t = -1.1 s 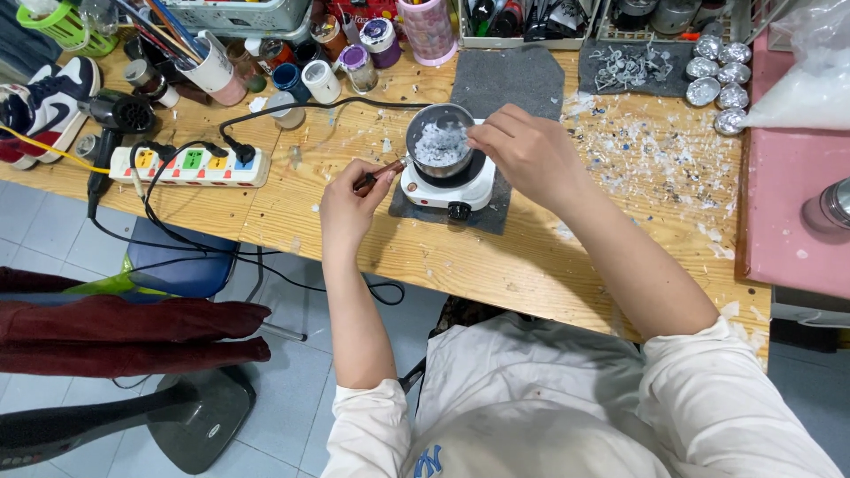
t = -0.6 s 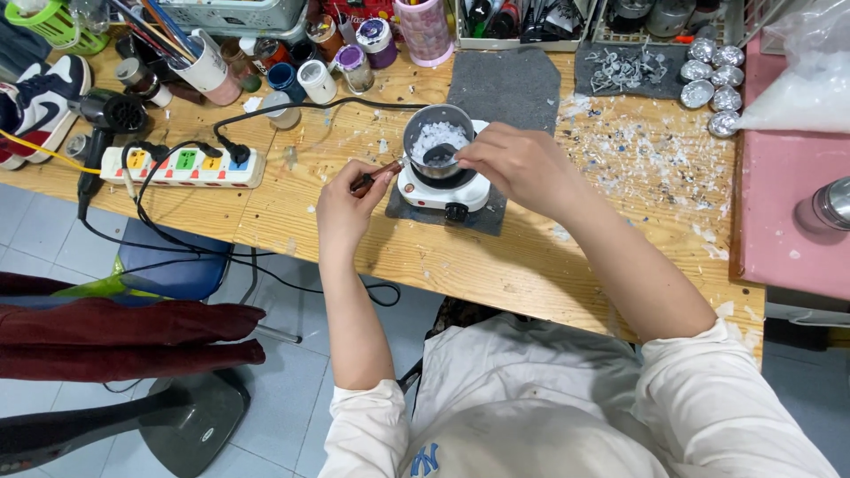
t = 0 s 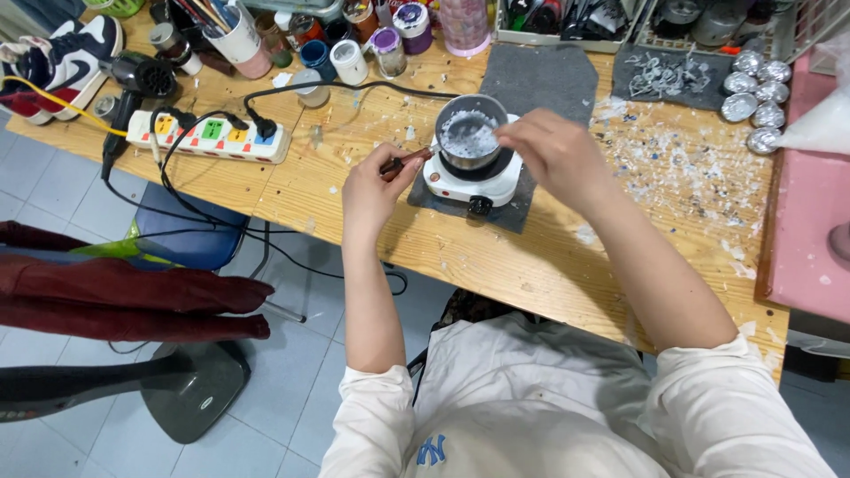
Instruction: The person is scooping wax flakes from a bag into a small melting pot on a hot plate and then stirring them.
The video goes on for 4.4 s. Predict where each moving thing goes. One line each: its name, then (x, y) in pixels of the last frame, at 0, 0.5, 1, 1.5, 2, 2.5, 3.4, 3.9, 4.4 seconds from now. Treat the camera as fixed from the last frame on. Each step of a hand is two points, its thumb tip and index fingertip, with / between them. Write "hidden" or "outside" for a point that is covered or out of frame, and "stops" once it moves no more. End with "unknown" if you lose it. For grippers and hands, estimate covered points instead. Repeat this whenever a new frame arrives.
right hand: (504, 143)/(502, 138) (502, 147)/(499, 136) (514, 142)/(513, 129) (524, 121)/(517, 133) (510, 155)/(517, 149) (505, 161)/(498, 152) (511, 154)/(500, 142) (513, 147)/(514, 143) (507, 145)/(507, 136)

